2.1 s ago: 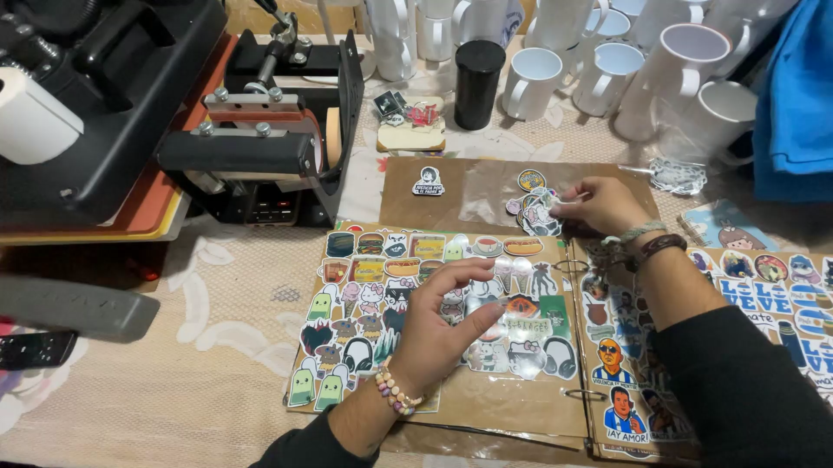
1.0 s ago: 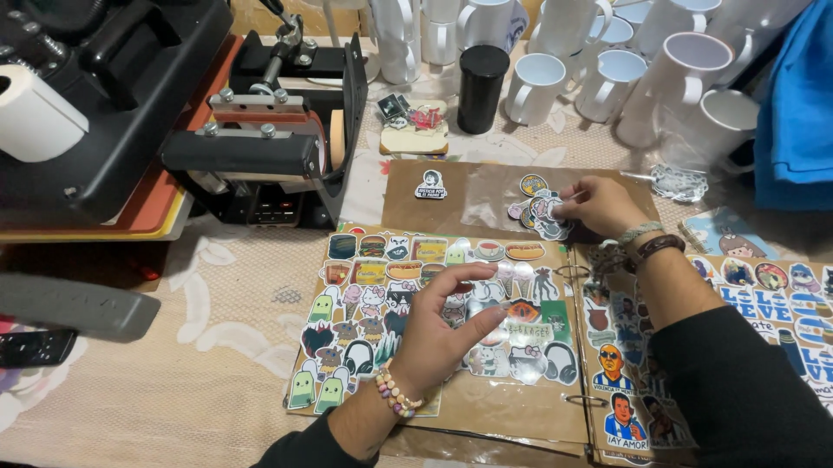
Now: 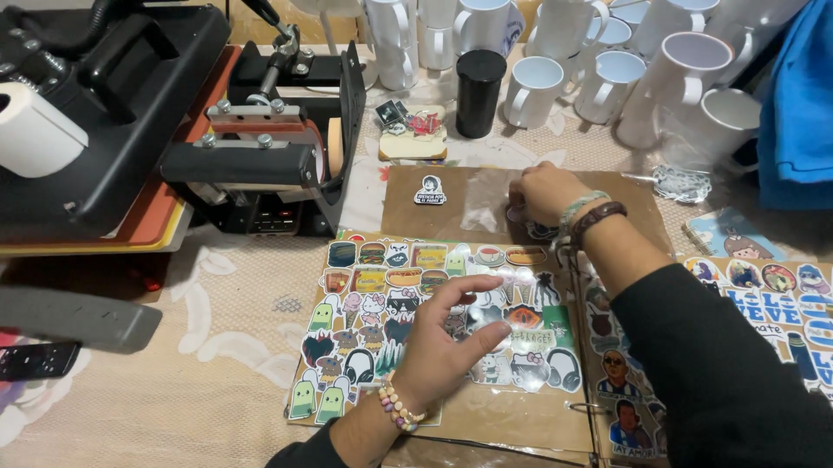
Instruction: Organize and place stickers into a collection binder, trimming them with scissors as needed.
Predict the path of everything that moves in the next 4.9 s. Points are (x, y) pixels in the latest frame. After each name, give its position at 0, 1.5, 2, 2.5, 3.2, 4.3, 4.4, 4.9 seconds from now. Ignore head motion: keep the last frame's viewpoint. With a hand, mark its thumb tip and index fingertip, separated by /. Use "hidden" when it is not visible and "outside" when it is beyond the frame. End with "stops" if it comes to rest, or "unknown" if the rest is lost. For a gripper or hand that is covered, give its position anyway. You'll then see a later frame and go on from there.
pink ice cream cone sticker: hidden (582, 383) (585, 389) (587, 387) (586, 388) (605, 406) (607, 388) (563, 332)
left hand: (503, 325)/(497, 286) (535, 431)/(540, 417) (539, 439)/(558, 404) (539, 436)/(543, 423) (522, 429)/(544, 409) (518, 418)/(569, 386) (552, 416)/(562, 365) (490, 431)/(507, 347)
right hand: (516, 211)/(516, 202) (624, 415)/(593, 387) (611, 421)/(593, 403) (610, 415)/(595, 402) (611, 418)/(591, 403) (613, 392)/(608, 400) (612, 380)/(610, 388) (575, 343)/(570, 339)

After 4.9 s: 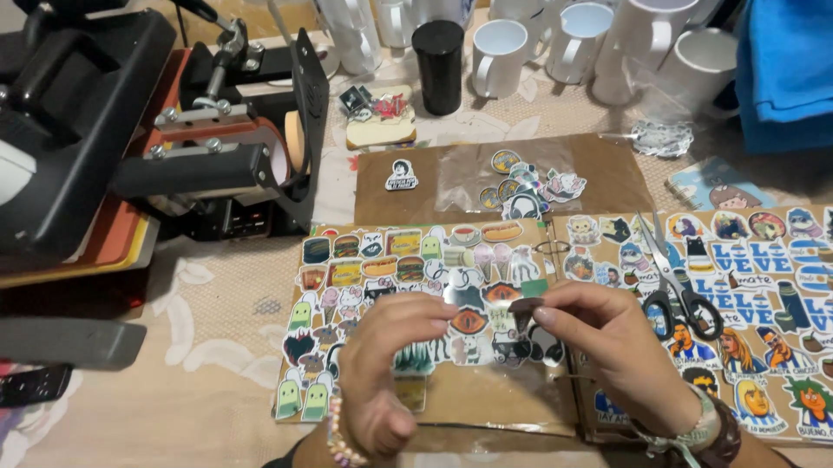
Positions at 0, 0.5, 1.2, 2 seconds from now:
pink ice cream cone sticker: (526, 307) (436, 392) (434, 378) (435, 389)
left hand: (402, 428)/(443, 333) outside/(421, 422) outside/(439, 400) (438, 466)/(437, 397)
right hand: (541, 317)/(536, 313) (447, 391)/(457, 412) (444, 387)/(460, 397) (480, 428)/(463, 403)

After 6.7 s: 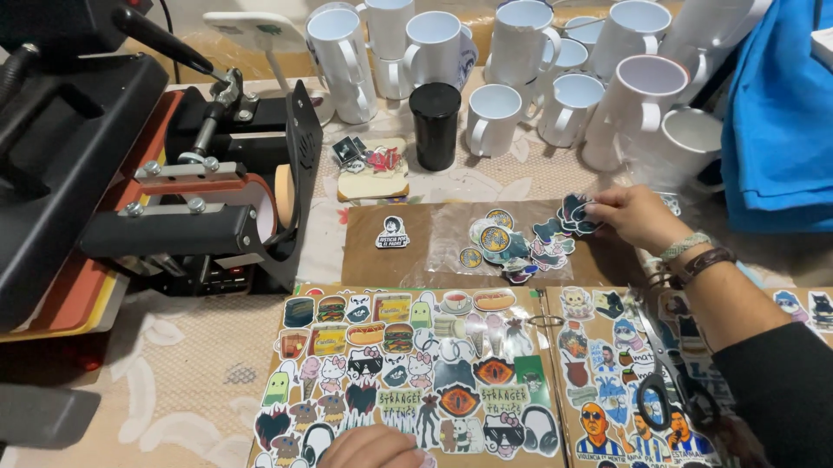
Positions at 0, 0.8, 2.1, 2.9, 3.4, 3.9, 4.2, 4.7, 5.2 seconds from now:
black-handled scissors: (665, 364) (662, 367) (554, 463) outside outside outside outside outside outside
dark teal die-cut sticker: (579, 213) (554, 240) stops
left hand: outside/(430, 453) outside/(421, 457) outside outside outside/(483, 467) outside/(478, 457) outside/(451, 461) outside outside
right hand: (586, 212)/(582, 209) (669, 416)/(690, 374) outside outside unknown

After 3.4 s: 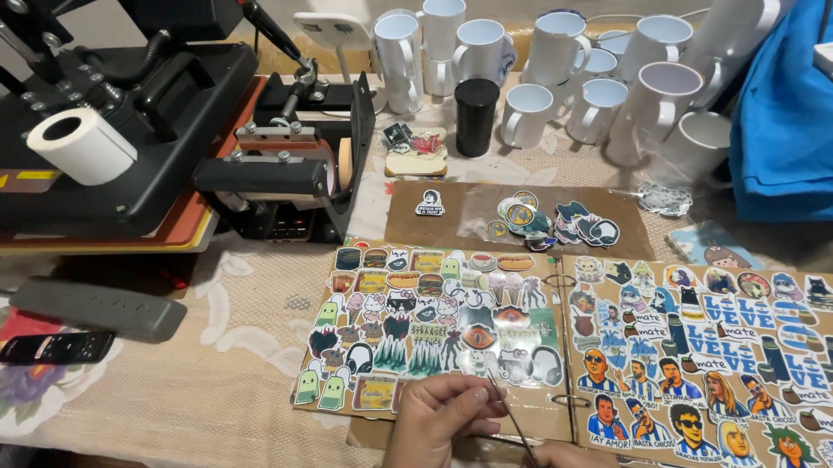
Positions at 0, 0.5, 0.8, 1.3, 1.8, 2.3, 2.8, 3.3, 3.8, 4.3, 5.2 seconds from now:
black-handled scissors: (538, 420) (520, 430) (520, 424) (521, 430) (533, 436) (536, 436) (533, 439) (656, 372) (650, 384) stops
black headphones sticker: (603, 231) (603, 231) (603, 231) (603, 231) (603, 231) (603, 231) (603, 231) (603, 231) (603, 231) (605, 235) (536, 309)
dark green and headphones sticker bunch: hidden hidden hidden hidden hidden hidden hidden hidden hidden (587, 230) (531, 303)
left hand: (484, 391)/(492, 387) (472, 391)/(488, 382) (475, 400)/(466, 372) (488, 389)/(479, 366) (477, 393)/(476, 371) (485, 401)/(471, 366) (473, 405)/(451, 360) (454, 393)/(428, 347) (438, 387)/(416, 348) (424, 399)/(410, 362) (463, 444)/(443, 382)

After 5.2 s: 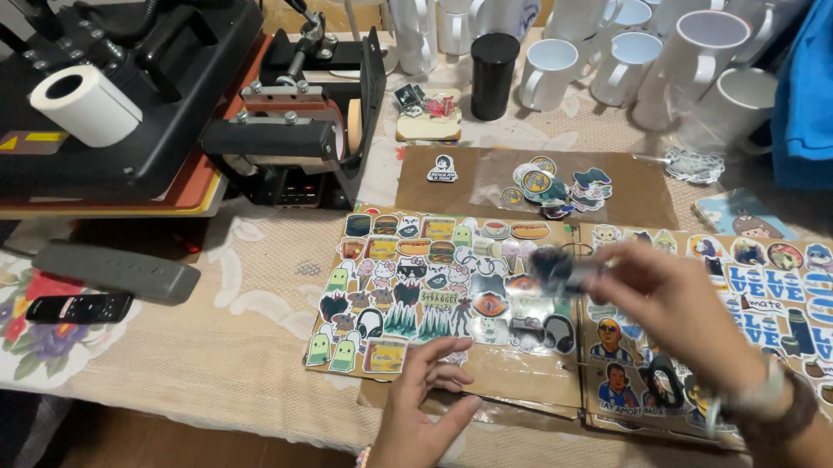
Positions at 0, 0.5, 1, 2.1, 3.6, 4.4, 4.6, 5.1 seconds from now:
black headphones sticker: (554, 270) (517, 450) (530, 434) (542, 433) (527, 425) (477, 363) stops
dark green and headphones sticker bunch: (549, 265) (487, 449) (486, 378) (450, 318) stops
left hand: (477, 400)/(458, 341) (513, 463)/(501, 402) (468, 376)/(451, 320) (487, 389)/(458, 326) (517, 462)/(422, 351) (467, 412)/(447, 367) (474, 419)/(453, 367) (483, 440)/(462, 367)
right hand: (590, 294)/(585, 270) outside/(535, 444) (551, 447)/(554, 438) (560, 460)/(568, 438) (548, 424)/(546, 422) (491, 348)/(485, 320) (492, 350)/(484, 322) (480, 360)/(485, 321)

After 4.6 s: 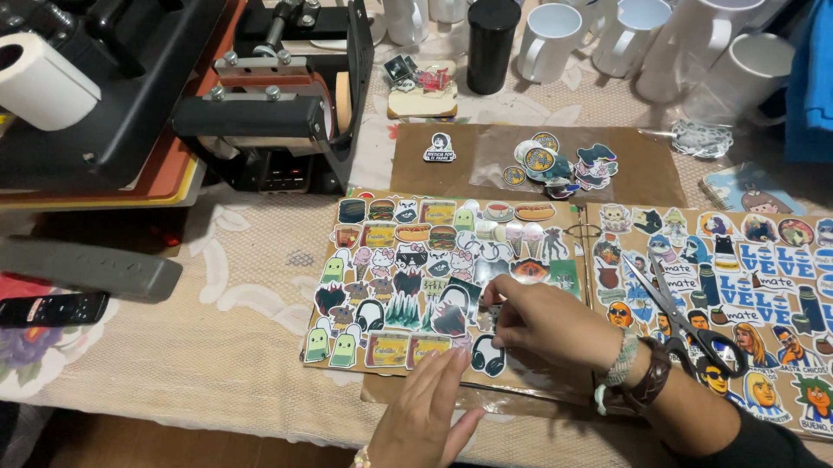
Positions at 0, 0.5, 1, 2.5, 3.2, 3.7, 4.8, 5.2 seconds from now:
black-handled scissors: (683, 325) (683, 325) (683, 325) (544, 405) (540, 410) (552, 392) (685, 311) hidden
left hand: (484, 408)/(464, 359) (494, 429)/(472, 357) (461, 411)/(440, 369) (489, 376)/(484, 361) (496, 370)/(498, 359) (512, 368)/(503, 349) (447, 322)/(442, 301) (449, 327)/(446, 306)
right hand: (500, 338)/(491, 309) (488, 348)/(493, 307) (523, 318)/(541, 288) (583, 459)/(552, 435) (538, 445)/(549, 448) (579, 423)/(558, 377) (663, 239)/(666, 214) (597, 154)/(600, 138)

